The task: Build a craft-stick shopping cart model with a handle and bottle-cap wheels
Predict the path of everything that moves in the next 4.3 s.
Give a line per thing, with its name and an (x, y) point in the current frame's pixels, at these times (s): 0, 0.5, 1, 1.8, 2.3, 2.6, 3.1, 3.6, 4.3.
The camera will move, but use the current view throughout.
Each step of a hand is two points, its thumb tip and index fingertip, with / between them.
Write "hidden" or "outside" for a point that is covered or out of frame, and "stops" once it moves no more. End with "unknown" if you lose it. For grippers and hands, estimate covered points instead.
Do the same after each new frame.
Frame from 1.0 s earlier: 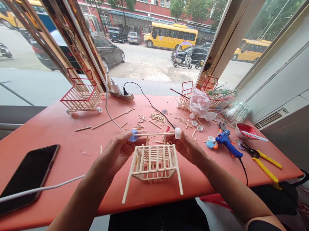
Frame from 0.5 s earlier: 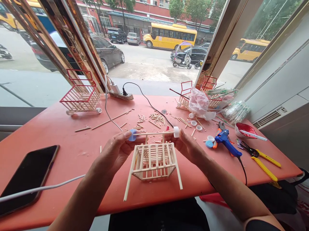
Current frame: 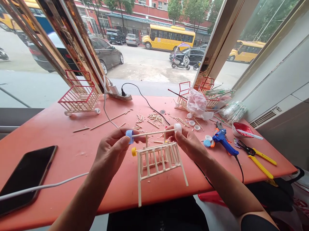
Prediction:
left hand: (131, 135)/(136, 132) (135, 143)/(138, 136) (137, 144)/(140, 138) stops
right hand: (175, 131)/(164, 132) (172, 133)/(169, 132) (172, 134)/(170, 137) (172, 134)/(169, 136) (172, 134)/(169, 136) (172, 134)/(169, 136) (172, 135)/(169, 136) (171, 135)/(169, 137) (171, 136)/(170, 139)

